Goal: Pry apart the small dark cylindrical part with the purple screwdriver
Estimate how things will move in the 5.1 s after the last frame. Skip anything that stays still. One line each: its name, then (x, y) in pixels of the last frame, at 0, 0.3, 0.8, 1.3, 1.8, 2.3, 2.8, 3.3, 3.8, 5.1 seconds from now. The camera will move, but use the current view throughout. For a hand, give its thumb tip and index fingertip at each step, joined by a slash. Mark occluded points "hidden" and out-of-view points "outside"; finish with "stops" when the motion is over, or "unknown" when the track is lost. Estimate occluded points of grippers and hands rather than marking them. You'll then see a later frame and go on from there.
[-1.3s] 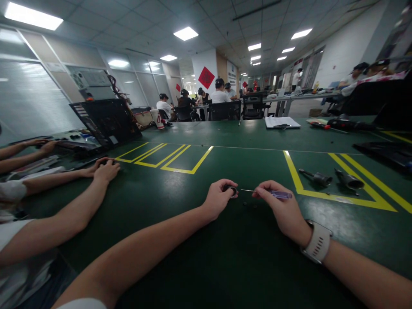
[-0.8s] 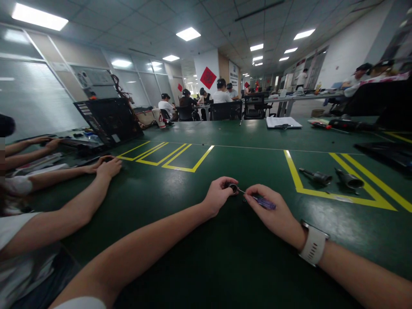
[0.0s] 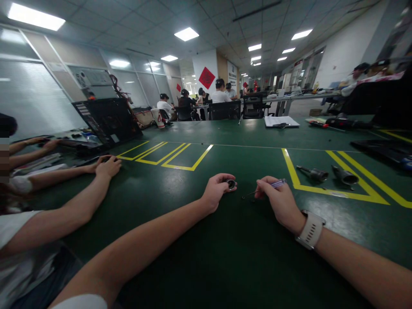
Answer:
purple screwdriver: (268, 187) (267, 188) (268, 193) (253, 198) (250, 202) (251, 200) (252, 201) (277, 189) (274, 188) (259, 197)
right hand: (256, 181)/(257, 190) (255, 181)/(256, 191) (253, 186)/(252, 196) (243, 199)/(239, 196) (243, 203)/(238, 200) (242, 202)/(239, 200) (243, 200)/(239, 200) (266, 178)/(268, 191) (264, 178)/(268, 192) (248, 193)/(247, 196)

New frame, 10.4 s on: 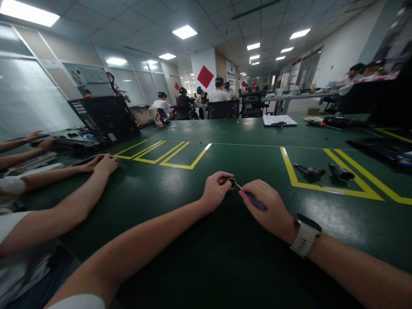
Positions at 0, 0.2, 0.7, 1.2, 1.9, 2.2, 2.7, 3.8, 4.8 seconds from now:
small dark cylindrical part: (232, 183) (231, 184) (232, 184) (231, 182) (234, 208) (238, 226) (238, 225) (236, 220) (237, 217)
purple screwdriver: (251, 197) (252, 197) (251, 197) (258, 194) (298, 208) (296, 215) (278, 257) (279, 228) (278, 218)
left hand: (233, 182)/(234, 177) (232, 182)/(234, 176) (233, 182)/(234, 177) (236, 192)/(237, 175) (254, 221)/(241, 202) (259, 249)/(248, 223) (252, 228)/(244, 228) (248, 223)/(241, 224) (247, 223)/(240, 223)
right hand: (243, 196)/(240, 196) (244, 195)/(242, 197) (244, 195)/(241, 196) (248, 191)/(247, 195) (280, 195)/(278, 206) (275, 203)/(276, 221) (256, 246)/(257, 257) (263, 215)/(262, 230) (263, 207)/(268, 223)

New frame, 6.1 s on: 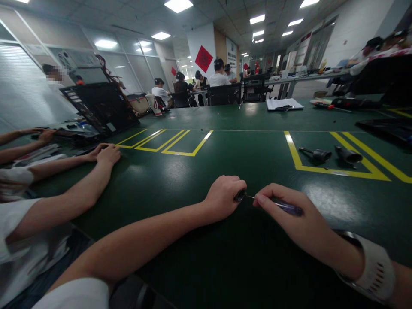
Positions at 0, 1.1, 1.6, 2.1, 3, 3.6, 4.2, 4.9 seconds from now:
small dark cylindrical part: (240, 196) (235, 186) (238, 192) (239, 194) (240, 195) (241, 199) (242, 199) (241, 195)
purple screwdriver: (277, 203) (280, 198) (271, 214) (282, 197) (280, 193) (282, 195) (281, 202) (281, 191)
left hand: (241, 195)/(241, 197) (245, 192)/(238, 183) (247, 196)/(243, 194) (250, 199)/(244, 196) (250, 199)/(244, 197) (250, 201)/(245, 201) (249, 202)/(245, 201) (250, 201)/(245, 198)
right hand: (257, 198)/(256, 208) (266, 195)/(262, 196) (258, 212)/(250, 216) (265, 188)/(264, 200) (267, 185)/(266, 196) (265, 186)/(265, 201) (259, 199)/(260, 212) (267, 182)/(270, 197)

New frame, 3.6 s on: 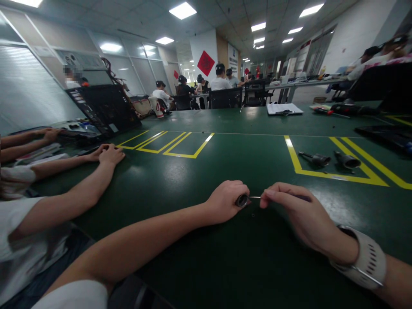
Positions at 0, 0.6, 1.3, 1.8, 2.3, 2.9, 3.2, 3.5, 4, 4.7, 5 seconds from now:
small dark cylindrical part: (241, 201) (243, 201) (241, 197) (240, 196) (239, 193) (237, 192) (237, 190) (238, 191) (238, 188) (238, 188) (240, 191)
purple screwdriver: (282, 197) (280, 204) (281, 193) (283, 194) (284, 201) (275, 196) (276, 195) (275, 194) (274, 190) (280, 190) (279, 198)
left hand: (250, 203)/(246, 203) (249, 204)/(245, 203) (250, 203)/(245, 200) (248, 201)/(244, 197) (251, 200)/(245, 194) (250, 197)/(242, 196) (249, 195)/(242, 194) (248, 196)/(242, 194) (251, 195)/(243, 192) (248, 194)/(243, 191) (244, 194)/(244, 193)
right hand: (265, 189)/(265, 203) (259, 201)/(260, 214) (267, 184)/(270, 199) (270, 184)/(275, 198) (266, 194)/(264, 206) (266, 189)/(260, 195) (265, 188)/(260, 193) (264, 188)/(259, 193) (266, 183)/(262, 186) (272, 181)/(269, 189) (258, 192)/(256, 201)

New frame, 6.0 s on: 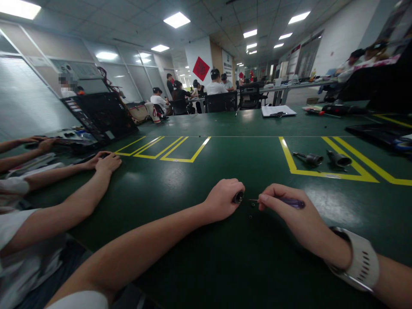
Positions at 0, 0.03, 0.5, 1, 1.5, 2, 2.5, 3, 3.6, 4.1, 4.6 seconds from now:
small dark cylindrical part: (238, 197) (238, 197) (238, 204) (240, 202) (231, 185) (227, 183) (235, 185) (240, 190) (253, 200) (247, 192) (231, 173)
purple screwdriver: (280, 202) (281, 202) (288, 196) (261, 201) (251, 209) (265, 193) (288, 184) (291, 182) (283, 196) (288, 181) (252, 217)
left hand: (240, 198)/(241, 199) (240, 198)/(241, 198) (253, 216)/(245, 208) (253, 210)/(246, 204) (246, 199)/(236, 186) (246, 195)/(239, 185) (240, 194)/(241, 177) (242, 201)/(246, 181) (259, 212)/(259, 190) (252, 202)/(251, 182) (237, 180)/(234, 166)
right hand: (260, 196)/(262, 209) (260, 196)/(262, 209) (270, 187)/(273, 204) (251, 201)/(247, 203) (245, 212)/(242, 210) (260, 197)/(259, 199) (271, 174)/(273, 190) (273, 173)/(278, 192) (262, 187)/(271, 209) (272, 173)/(273, 185) (247, 218)/(242, 220)

